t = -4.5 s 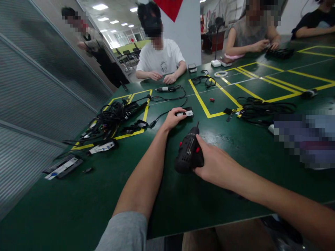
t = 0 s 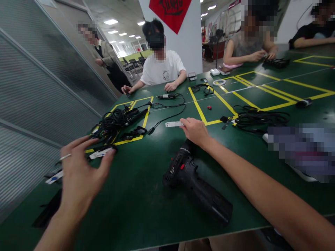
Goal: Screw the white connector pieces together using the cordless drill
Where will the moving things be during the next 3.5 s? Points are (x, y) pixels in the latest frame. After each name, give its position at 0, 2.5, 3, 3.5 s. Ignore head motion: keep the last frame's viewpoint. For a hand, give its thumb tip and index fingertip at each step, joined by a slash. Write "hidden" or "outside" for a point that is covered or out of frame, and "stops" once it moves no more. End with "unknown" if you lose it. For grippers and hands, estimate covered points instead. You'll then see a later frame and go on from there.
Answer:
white connector plate: (175, 124) hidden hidden (46, 204)
right hand: (180, 127)/(180, 124) (178, 131)/(174, 130) (178, 131)/(174, 130) (163, 146)/(153, 144)

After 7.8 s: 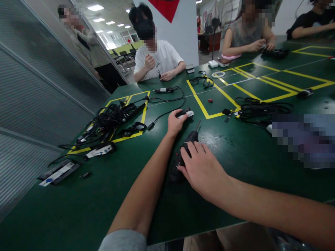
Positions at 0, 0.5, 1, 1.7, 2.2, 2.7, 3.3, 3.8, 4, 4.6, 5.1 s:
black cordless drill: (193, 171) (193, 167) (225, 110) (227, 132) (222, 136) (218, 138) (219, 136) (207, 132) (204, 133) (214, 133) (213, 130)
white connector plate: (187, 114) (189, 117) (186, 116) (183, 117) (182, 117) (182, 117) (181, 117) (177, 114) (177, 114) (180, 115) (180, 113)
right hand: (181, 165)/(182, 151) (194, 178)/(189, 146) (213, 114)/(210, 112) (212, 138)/(211, 137) (210, 145)/(210, 142) (202, 144)/(201, 143) (206, 151)/(207, 149) (192, 140)/(196, 142) (192, 144)/(193, 143) (202, 142)/(202, 140) (202, 140)/(200, 138)

